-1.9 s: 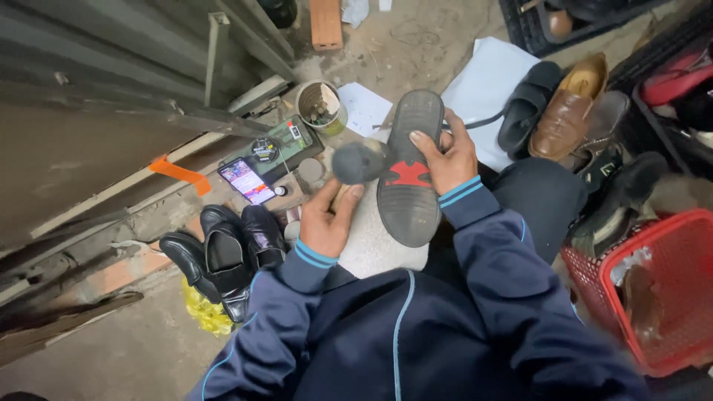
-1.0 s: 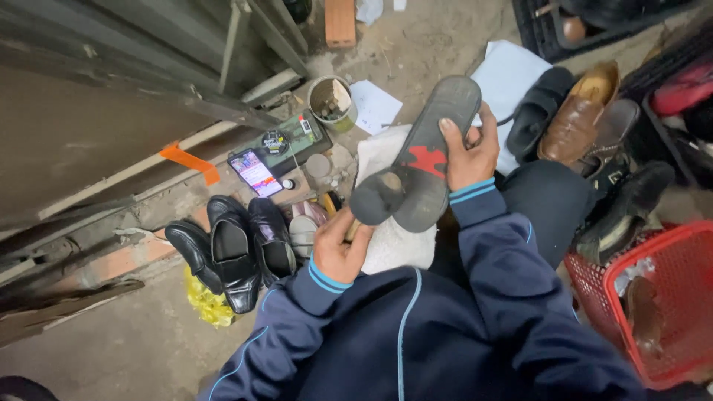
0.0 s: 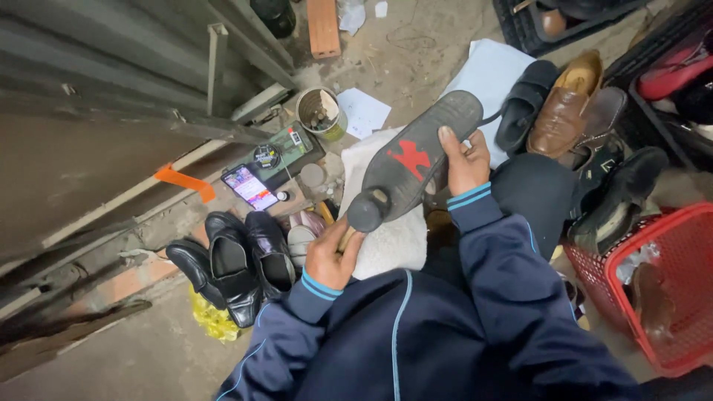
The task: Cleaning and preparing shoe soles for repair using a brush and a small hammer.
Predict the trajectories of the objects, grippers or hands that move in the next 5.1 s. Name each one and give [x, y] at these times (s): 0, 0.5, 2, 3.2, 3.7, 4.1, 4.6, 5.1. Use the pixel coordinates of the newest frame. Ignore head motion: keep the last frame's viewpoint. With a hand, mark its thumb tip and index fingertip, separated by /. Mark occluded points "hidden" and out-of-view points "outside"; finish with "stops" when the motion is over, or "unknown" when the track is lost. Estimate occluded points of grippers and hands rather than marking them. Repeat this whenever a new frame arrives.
dark brown Nike slide sandal: [421, 151] [426, 151] [380, 195] [395, 192] [414, 199] [422, 191] [428, 200] [426, 187]
rubber mallet with wooden handle: [365, 214] [374, 225] [293, 184] [370, 193] [350, 173] [352, 167] [356, 185] [356, 193]
left hand: [359, 231]/[353, 213] [364, 238]/[366, 221] [300, 207]/[296, 195] [367, 215]/[358, 191] [343, 201]/[344, 189] [353, 186]/[347, 174] [355, 202]/[344, 182] [355, 211]/[346, 194]
right hand: [441, 123]/[451, 122] [455, 133]/[462, 129] [391, 224]/[389, 212] [418, 215]/[426, 209] [441, 208]/[442, 189] [465, 194]/[478, 151] [472, 186]/[490, 168] [447, 170]/[467, 158]

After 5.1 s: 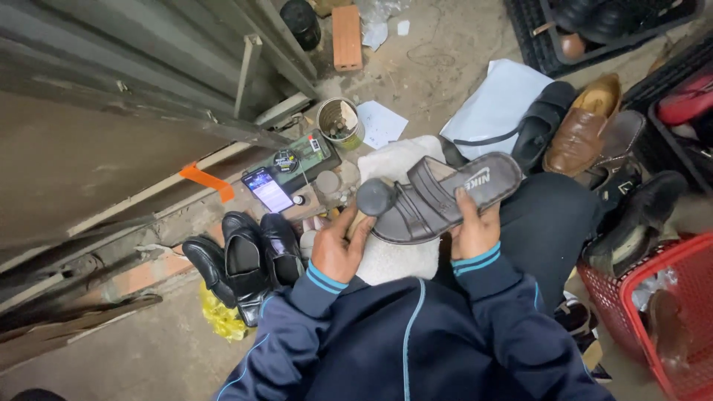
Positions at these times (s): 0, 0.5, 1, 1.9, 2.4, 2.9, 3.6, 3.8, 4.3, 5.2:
dark brown Nike slide sandal: [440, 198] [427, 188] [418, 203] [434, 227] [438, 229] [445, 234] [446, 228] [447, 228] [432, 227] [429, 218]
rubber mallet with wooden handle: [372, 200] [374, 197] [370, 183] [376, 179] [380, 181] [386, 190] [376, 185] [372, 176] [361, 192] [367, 199]
left hand: [370, 217]/[363, 201] [372, 214]/[361, 201] [365, 206]/[362, 191] [374, 200]/[367, 186] [377, 196]/[373, 178] [382, 207]/[375, 187] [371, 208]/[368, 204] [384, 191]/[372, 192] [379, 212]/[366, 216] [381, 224]/[373, 208]
right hand: [462, 182]/[482, 172] [431, 160]/[470, 142] [409, 174]/[441, 132] [412, 200]/[418, 162] [419, 206]/[424, 165] [425, 213]/[426, 175] [430, 214]/[431, 178] [437, 212]/[445, 184] [431, 220]/[425, 194] [430, 218]/[418, 194]

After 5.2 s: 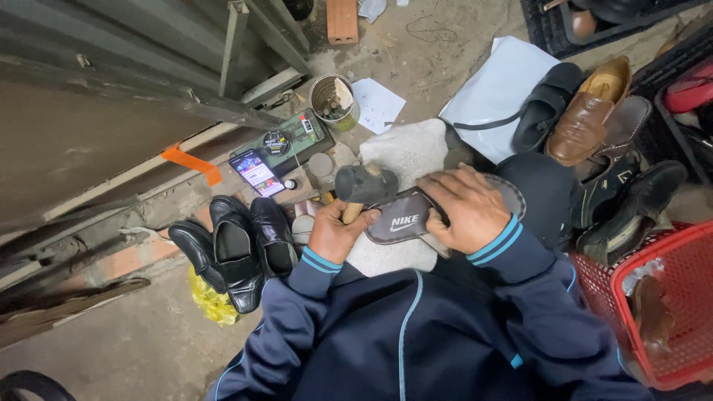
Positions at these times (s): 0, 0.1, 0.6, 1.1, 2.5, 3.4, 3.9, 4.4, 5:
dark brown Nike slide sandal: [429, 209] [429, 209] [430, 187] [405, 187] [406, 173] [411, 178] [426, 178] [453, 190] [440, 204]
rubber mallet with wooden handle: [363, 187] [364, 187] [361, 200] [358, 202] [346, 130] [412, 110] [396, 96] [416, 120] [362, 129]
left hand: [378, 214]/[369, 197] [372, 215]/[365, 200] [371, 229]/[363, 209] [370, 231]/[362, 224] [373, 160]/[355, 159] [419, 137]/[400, 144] [417, 116]/[417, 131] [430, 156]/[430, 147] [384, 157]/[383, 154]
right hand: [430, 211]/[418, 184] [431, 211]/[420, 183] [434, 186]/[423, 173] [409, 200]/[415, 195] [398, 223]/[398, 198] [389, 218]/[394, 202] [411, 218]/[417, 214] [442, 223]/[465, 194] [426, 219]/[413, 218]

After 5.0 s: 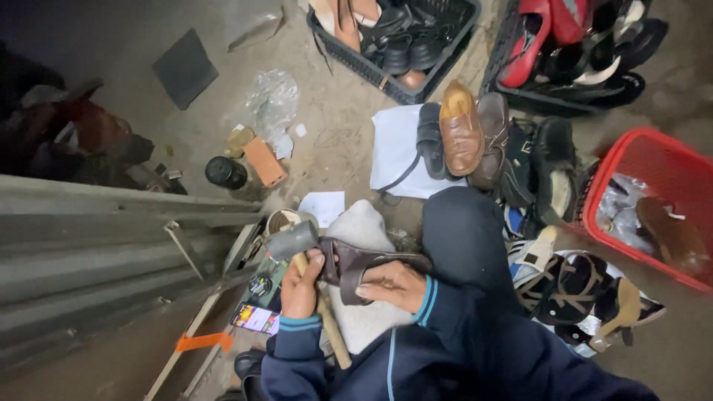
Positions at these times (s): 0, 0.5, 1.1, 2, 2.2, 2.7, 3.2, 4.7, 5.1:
dark brown Nike slide sandal: [362, 271] [380, 270] [364, 251] [340, 241] [333, 243] [334, 244] [330, 246] [371, 244] [384, 246]
rubber mallet with wooden handle: [294, 245] [309, 237] [269, 262] [329, 283] [329, 283] [329, 283] [329, 283] hidden hidden
yellow wooden shoe brush: hidden hidden [333, 309] [333, 309] [333, 309] [325, 304] [328, 297] [380, 264] [342, 233]
left hand: [318, 256]/[319, 253] [334, 249]/[334, 253] [290, 273]/[287, 276] [340, 320]/[338, 322] [365, 326]/[367, 332] [372, 312]/[369, 321] [383, 305]/[373, 306] [374, 296]/[361, 270] [343, 251]/[327, 234]
right hand: [355, 289]/[351, 292] [374, 281]/[365, 276] [376, 230]/[358, 239] [368, 217]/[338, 226] [363, 224]/[334, 233] [361, 230]/[343, 229] [355, 231]/[336, 232] [388, 204]/[362, 218] [395, 203]/[358, 228]

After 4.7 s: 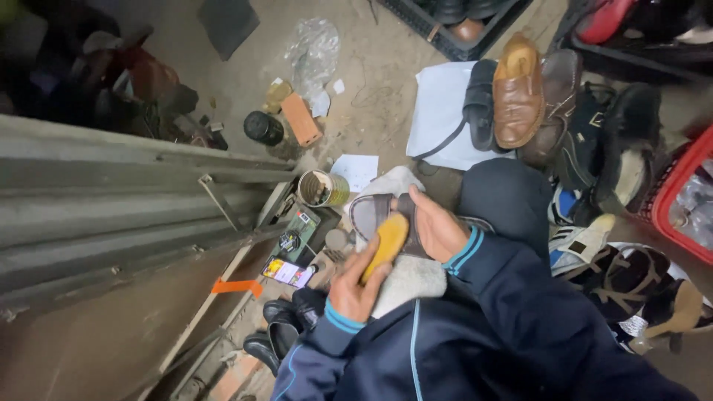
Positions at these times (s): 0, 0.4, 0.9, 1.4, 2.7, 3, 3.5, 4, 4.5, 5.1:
dark brown Nike slide sandal: [390, 217] [404, 220] [403, 223] [395, 225] [400, 229] [403, 226] [413, 232] [418, 238] [416, 232] [386, 217]
yellow wooden shoe brush: [387, 245] [354, 206] [371, 216] [352, 239] [369, 239] [363, 213] [320, 240] [353, 284] [324, 268] [321, 305]
left hand: [388, 268]/[378, 241] [361, 221]/[347, 202] [383, 229]/[375, 210] [364, 257]/[353, 233] [388, 247]/[380, 225] [380, 221]/[368, 195] [338, 246]/[320, 222] [376, 285]/[364, 255] [357, 271]/[340, 246] [350, 313]/[339, 280]
right hand: [411, 177]/[384, 188] [420, 177]/[380, 198] [426, 169]/[370, 203] [422, 173]/[375, 203] [424, 174]/[379, 199] [439, 176]/[383, 209] [363, 282]/[374, 250] [378, 267]/[400, 274] [386, 257]/[376, 236] [386, 221]/[401, 231]

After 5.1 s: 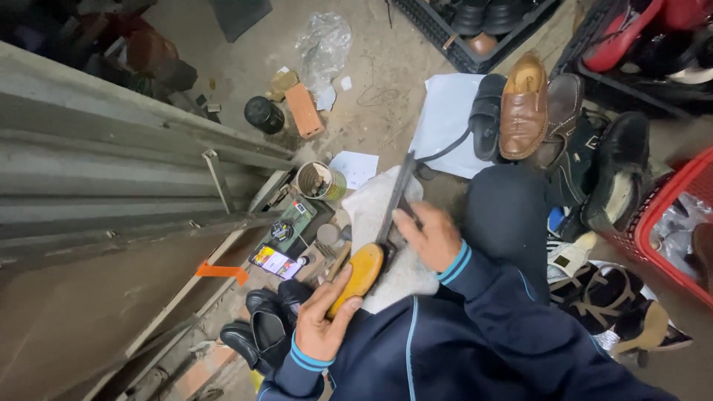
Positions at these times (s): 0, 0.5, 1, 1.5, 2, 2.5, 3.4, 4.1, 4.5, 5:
dark brown Nike slide sandal: [397, 212] [384, 250] [390, 253] [380, 210] [398, 226] [399, 229] [391, 234] [371, 214] [380, 218] [412, 230]
yellow wooden shoe brush: [358, 278] [352, 233] [371, 223] [345, 218] [357, 217] [375, 225] [347, 232] [329, 230] [328, 240] [352, 234]
left hand: [357, 301]/[348, 268] [354, 247]/[343, 223] [372, 244]/[361, 216] [346, 241]/[336, 214] [357, 240]/[352, 224] [373, 248]/[369, 225] [348, 253]/[339, 230] [333, 250]/[316, 229] [339, 271]/[308, 235] [350, 260]/[343, 238]
right hand: [398, 214]/[410, 227] [382, 217]/[379, 217] [386, 214]/[381, 220] [364, 252]/[360, 237] [403, 254]/[409, 207] [400, 252]/[404, 207] [399, 266]/[387, 240] [376, 223]/[382, 205] [373, 223]/[386, 208] [448, 256]/[445, 228]

